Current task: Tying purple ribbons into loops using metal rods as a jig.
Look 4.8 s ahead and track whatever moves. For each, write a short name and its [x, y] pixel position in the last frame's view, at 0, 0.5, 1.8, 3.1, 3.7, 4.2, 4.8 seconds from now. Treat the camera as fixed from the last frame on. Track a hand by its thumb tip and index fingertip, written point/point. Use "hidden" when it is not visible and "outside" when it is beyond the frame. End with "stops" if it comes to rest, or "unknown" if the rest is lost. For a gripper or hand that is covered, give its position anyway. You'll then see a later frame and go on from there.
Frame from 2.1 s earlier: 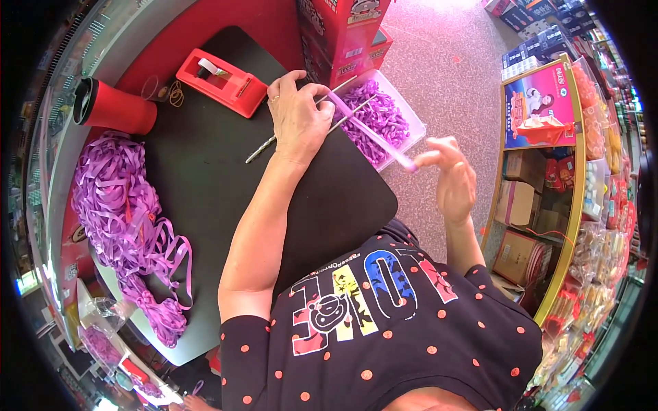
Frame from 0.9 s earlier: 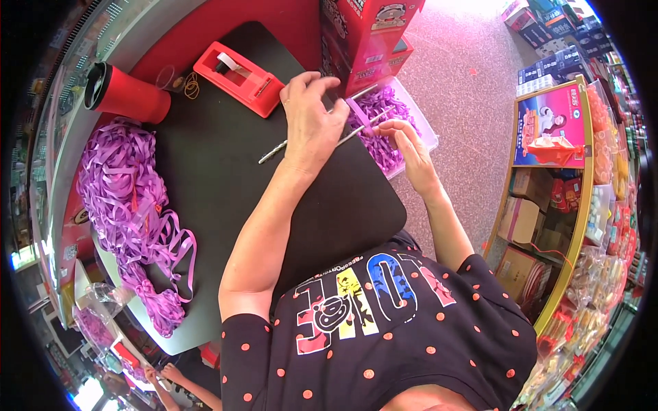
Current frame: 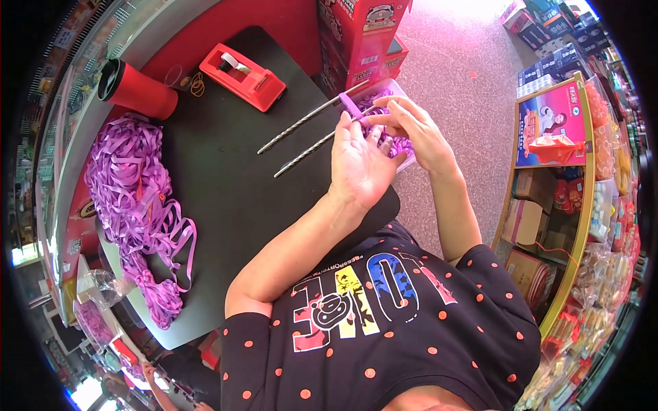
piece of clear tape: hidden hidden [275, 79] [387, 134] [389, 136] [394, 140] [357, 103]
left hand: [343, 113]/[374, 106] [339, 121]/[369, 112] [347, 118]/[378, 106] [388, 132]/[365, 117] [389, 132]/[365, 113] [390, 135]/[365, 112] [392, 138]/[366, 120]
right hand: [392, 105]/[379, 105] [291, 54]/[290, 48] [281, 78]/[285, 81] [395, 137]/[394, 130] [399, 139]/[395, 130] [402, 143]/[402, 137] [364, 104]/[368, 101]

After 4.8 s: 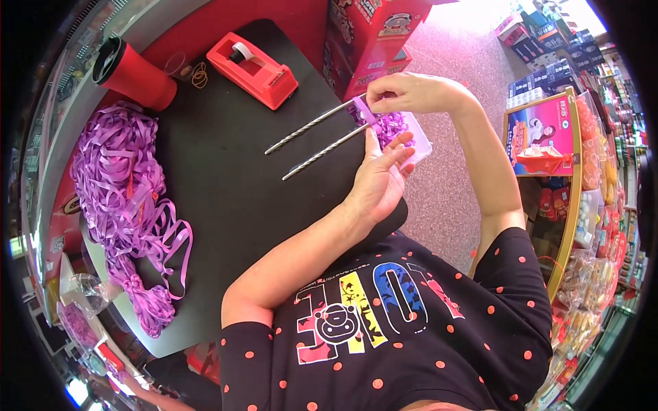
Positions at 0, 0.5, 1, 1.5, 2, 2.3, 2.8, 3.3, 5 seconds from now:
left hand: [401, 144]/[371, 124] [400, 146]/[371, 127] [402, 148]/[373, 125] [398, 153]/[369, 130] [402, 155]/[371, 130] [401, 156]/[372, 126] [402, 152]/[375, 125] [401, 153]/[376, 126] [407, 163]/[376, 126]
right hand: [375, 108]/[378, 106] [367, 111]/[373, 105] [378, 104]/[384, 101] [367, 118]/[345, 120] [366, 121]/[353, 124] [367, 117]/[364, 121] [373, 107]/[372, 111] [380, 97]/[369, 110] [370, 118]/[375, 113]

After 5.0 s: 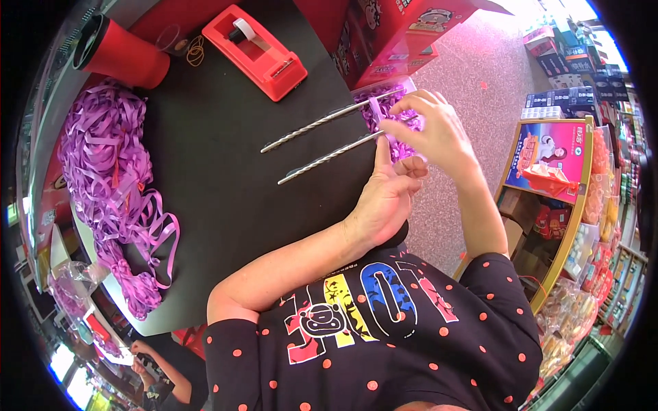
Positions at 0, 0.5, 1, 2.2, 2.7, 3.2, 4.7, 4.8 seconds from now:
purple ribbon: [377, 114] [378, 112] [380, 111] [411, 95] hidden hidden hidden hidden
purple ribbon: hidden hidden hidden [160, 238] [176, 237] [149, 288] [444, 156] [459, 166]
left hand: [419, 181]/[392, 130] [420, 186]/[393, 124] [417, 187]/[387, 128] [161, 269]/[139, 243] [166, 260]/[161, 259] [135, 290]/[133, 282] [483, 113]/[478, 110] [505, 97]/[503, 92]
right hand: [387, 123]/[394, 116] [383, 122]/[397, 116] [385, 115]/[389, 114] [415, 84]/[405, 78] [432, 103]/[434, 94] [477, 100]/[472, 82] [498, 120]/[496, 105] [516, 112]/[515, 97]

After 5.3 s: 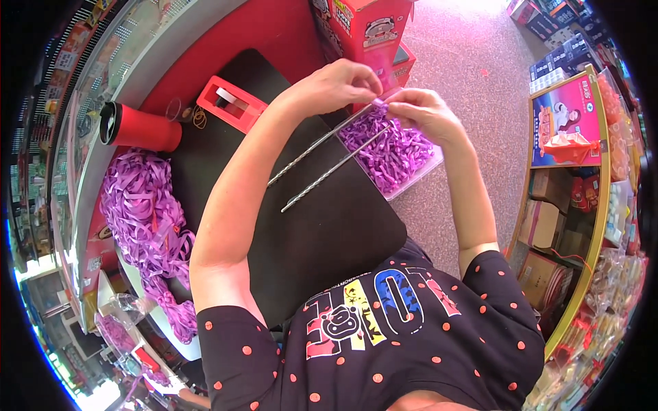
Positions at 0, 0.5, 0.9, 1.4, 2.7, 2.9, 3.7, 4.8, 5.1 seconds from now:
purple ribbon: [379, 103] [342, 127] [347, 132] [352, 134] [361, 151] [359, 157] [375, 169] [416, 188] [410, 131]
left hand: [375, 96]/[376, 94] [337, 111]/[339, 102] [336, 123]/[332, 119] [346, 121]/[343, 117] unknown
right hand: [393, 105]/[388, 104] [356, 125]/[351, 130] [357, 128]/[354, 132] [361, 127]/[355, 128] [383, 166]/[380, 166] [383, 163]/[380, 162] [406, 222]/[405, 216] [478, 262]/[485, 251] [513, 147]/[482, 92]

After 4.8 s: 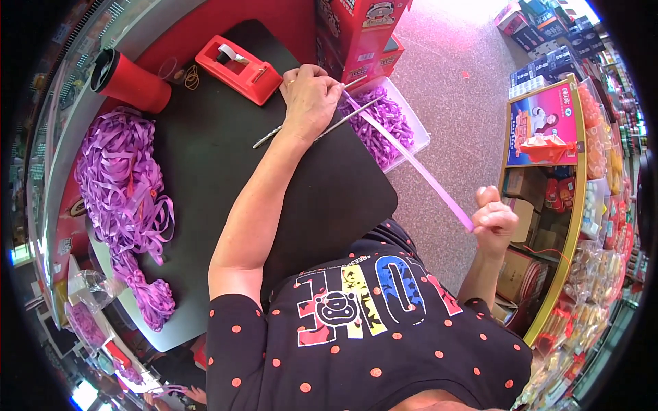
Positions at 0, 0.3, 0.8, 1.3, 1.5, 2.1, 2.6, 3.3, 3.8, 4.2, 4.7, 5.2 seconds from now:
purple ribbon: [407, 157] [406, 97] [321, 63] [356, 111] [366, 129] [362, 104] [351, 101] stops
left hand: [341, 88]/[337, 87] [342, 89]/[339, 88] [338, 104]/[338, 94] [334, 105]/[337, 93] [335, 102]/[338, 91] [334, 101]/[335, 90] [336, 103]/[336, 91] [378, 136]/[389, 137] [351, 109]/[381, 107] [344, 116]/[372, 110] stops
right hand: [471, 228]/[478, 215] [511, 85]/[484, 42] outside [370, 115]/[358, 108] [418, 148]/[401, 139] [453, 80]/[401, 57] [350, 54]/[335, 57] [381, 104]/[376, 106] [377, 97]/[371, 100] [296, 42]/[295, 37] [257, 56]/[267, 60] [258, 49]/[262, 55]

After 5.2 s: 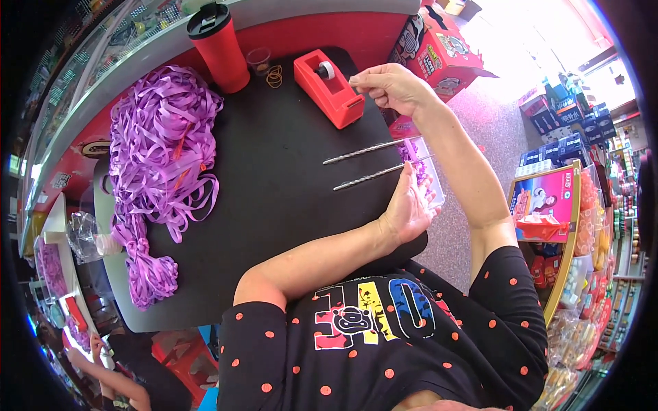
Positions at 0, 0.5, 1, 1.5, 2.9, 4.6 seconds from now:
piece of clear tape: [344, 79] [351, 104] [358, 107] [365, 113] [434, 190] hidden
left hand: [404, 161]/[415, 166] [392, 167]/[424, 161] [401, 164]/[423, 162] [408, 160]/[425, 158] [431, 185]/[412, 160] [435, 189]/[413, 165]
right hand: [355, 79]/[354, 85] [361, 106]/[361, 110] [362, 108]/[363, 113] [365, 115]/[369, 111] [442, 194]/[438, 191] [420, 147]/[412, 147]

